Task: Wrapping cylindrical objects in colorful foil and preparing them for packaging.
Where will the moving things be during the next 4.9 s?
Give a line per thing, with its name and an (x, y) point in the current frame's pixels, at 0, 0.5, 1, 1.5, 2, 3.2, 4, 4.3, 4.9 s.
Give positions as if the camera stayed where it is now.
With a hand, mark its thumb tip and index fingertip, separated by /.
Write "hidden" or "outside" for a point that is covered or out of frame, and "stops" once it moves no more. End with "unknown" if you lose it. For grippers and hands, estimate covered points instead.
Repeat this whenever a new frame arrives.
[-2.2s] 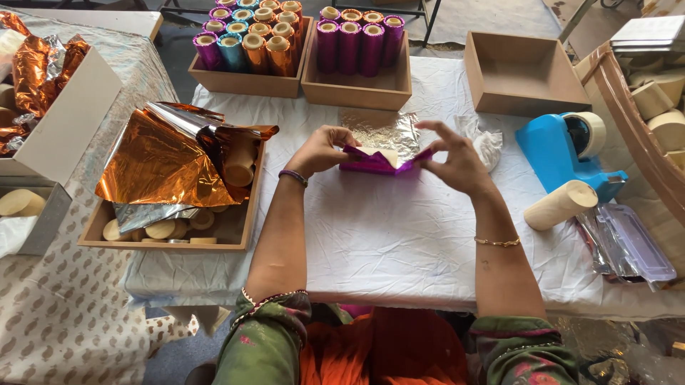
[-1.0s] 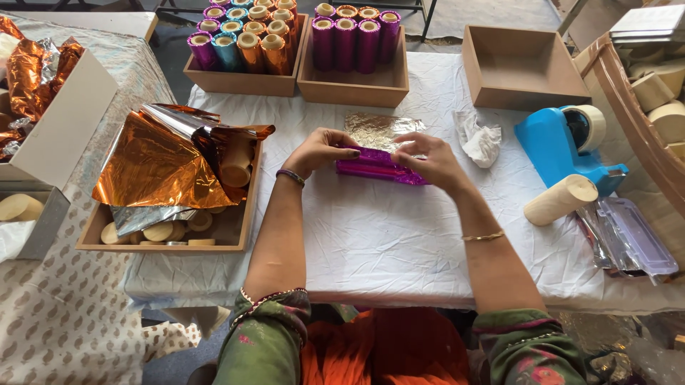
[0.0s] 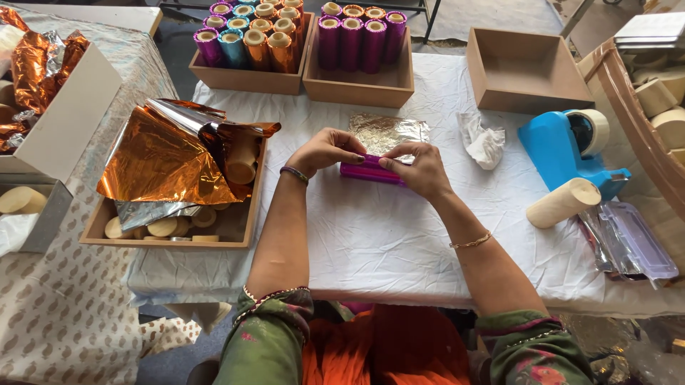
left hand: (359, 159)/(364, 153) (367, 155)/(366, 155) (369, 156)/(366, 156) (368, 157)/(365, 157) (367, 158)/(363, 157) (370, 158)/(368, 156) (368, 155)/(364, 155) (370, 156)/(366, 155) (370, 146)/(365, 156)
right hand: (380, 162)/(384, 158) (380, 164)/(382, 159) (386, 161)/(387, 157) (596, 141)/(606, 138) (609, 154)/(622, 154) (635, 185)/(660, 162) (378, 164)/(379, 161) (379, 161)/(379, 155) (378, 161)/(377, 152)

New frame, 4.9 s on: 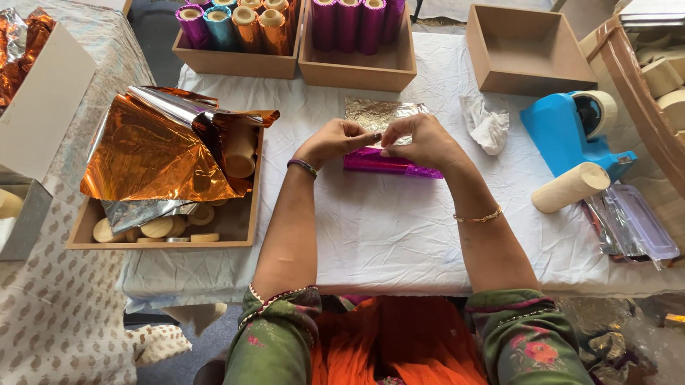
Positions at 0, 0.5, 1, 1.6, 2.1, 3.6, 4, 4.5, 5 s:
purple foil-wrapped cylinder: (390, 163) (390, 164) (387, 163) (380, 161) (371, 153) (366, 152) (362, 152) (364, 157) (369, 151)
left hand: (376, 136)/(369, 146) (372, 153)/(372, 149) (370, 153)/(371, 147) (368, 152)/(370, 150) (374, 153)/(367, 141) (365, 162)/(359, 144) (361, 147)/(354, 143) (366, 172)/(363, 143) (365, 168)/(360, 145)
right hand: (385, 152)/(384, 143) (385, 153)/(378, 132) (385, 136)/(385, 131) (385, 184)/(381, 152) (380, 157)/(372, 138) (377, 145)/(368, 144) (368, 164)/(366, 140) (372, 157)/(368, 144) (378, 171)/(373, 143)

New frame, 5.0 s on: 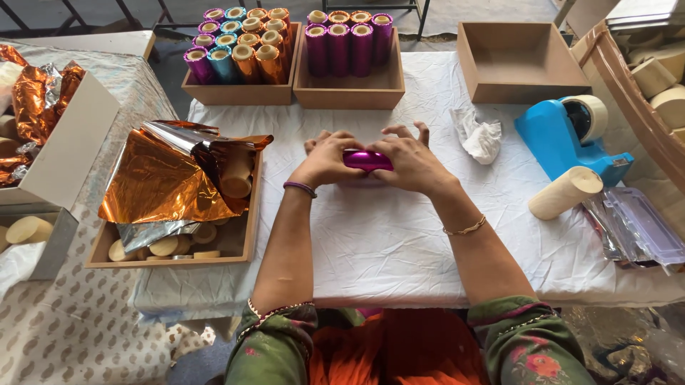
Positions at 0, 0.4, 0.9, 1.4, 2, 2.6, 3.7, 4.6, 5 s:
purple foil-wrapped cylinder: (366, 160) (371, 161) (371, 154) (372, 154) (381, 149) (381, 144) (374, 146) (369, 146) (374, 141)
left hand: (363, 176)/(358, 156) (367, 173)/(365, 151) (365, 160)/(364, 145) (365, 147)/(362, 143) (366, 157)/(363, 141) (366, 153)/(362, 136) (365, 153)/(361, 137) (355, 130)/(351, 119) (363, 162)/(358, 148)
right hand: (375, 178)/(369, 152) (375, 171)/(375, 144) (372, 162)/(376, 151) (387, 168)/(377, 145) (403, 157)/(395, 133) (416, 149)/(440, 103) (382, 163)/(380, 112) (377, 158)/(369, 141) (369, 155)/(363, 144)

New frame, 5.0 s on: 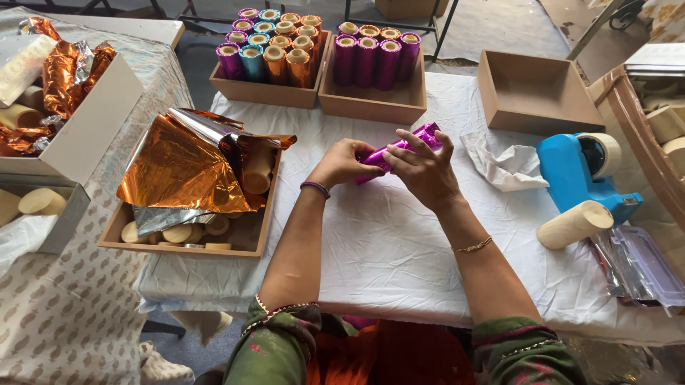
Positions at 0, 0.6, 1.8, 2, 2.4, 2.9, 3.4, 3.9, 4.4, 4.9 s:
purple foil-wrapped cylinder: (396, 153) (411, 122) (421, 136) (422, 134) (417, 121) (406, 133) (399, 140) (394, 146) (398, 150) (399, 149)
left hand: (383, 173)/(378, 158) (404, 153)/(388, 127) (406, 168)/(396, 142) (408, 169)/(398, 142) (410, 156)/(399, 129) (402, 168)/(394, 119) (394, 142)/(396, 118) (392, 134)/(393, 133) (391, 138)/(394, 135) (395, 146)/(396, 135)
right hand: (390, 166)/(386, 154) (408, 146)/(423, 120) (453, 130)/(454, 127) (464, 124)/(467, 126) (402, 153)/(405, 134) (398, 158)/(413, 129) (393, 161)/(411, 134) (392, 162)/(406, 136) (392, 165)/(397, 146) (394, 165)/(402, 149)

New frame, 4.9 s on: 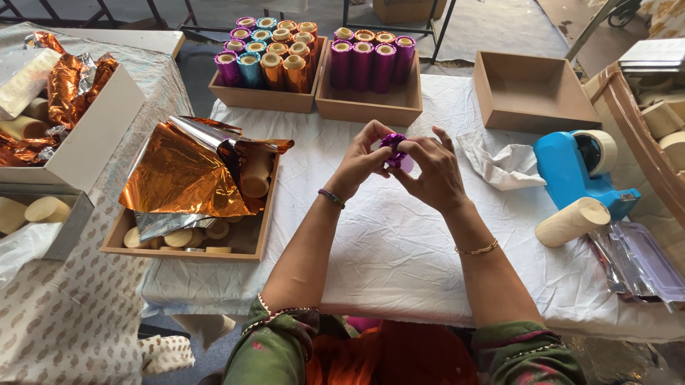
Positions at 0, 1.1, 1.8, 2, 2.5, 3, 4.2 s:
purple foil-wrapped cylinder: (396, 151) (404, 146) (401, 155) (401, 155) (393, 158) (387, 156) (386, 160)
left hand: (392, 147)/(392, 137) (380, 135)/(381, 114) (404, 183)/(402, 148) (403, 184)/(400, 147) (366, 182)/(376, 149) (225, 222)/(213, 229) (341, 210)/(333, 198)
right hand: (391, 167)/(399, 150) (400, 153)/(417, 134) (397, 164)/(408, 139) (396, 167)/(409, 137) (390, 170)/(400, 146) (383, 168)/(393, 144) (380, 170)/(390, 145)

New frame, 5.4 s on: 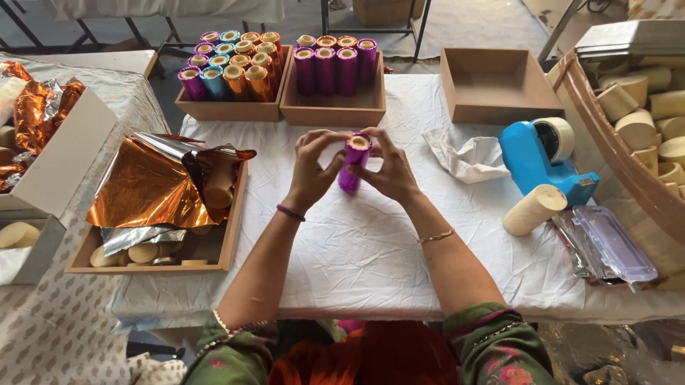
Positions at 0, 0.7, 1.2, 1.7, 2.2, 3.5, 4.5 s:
purple foil-wrapped cylinder: (354, 164) (365, 158) (373, 144) (369, 140) (363, 133) (385, 81) (377, 75)
round wooden end cap: (359, 142) (380, 131) (385, 124) (374, 117) (369, 108) (389, 66) (380, 59)
left hand: (347, 157)/(353, 143) (351, 184)/(363, 157) (371, 178)/(361, 151) (367, 174)/(365, 151) (365, 168)/(360, 145) (369, 177)/(363, 158) (370, 185)/(366, 163)
right hand: (347, 170)/(361, 133) (368, 183)/(360, 137) (357, 161)/(372, 130) (362, 177)/(368, 142) (367, 168)/(370, 140) (372, 95)/(392, 79) (366, 89)/(392, 60)

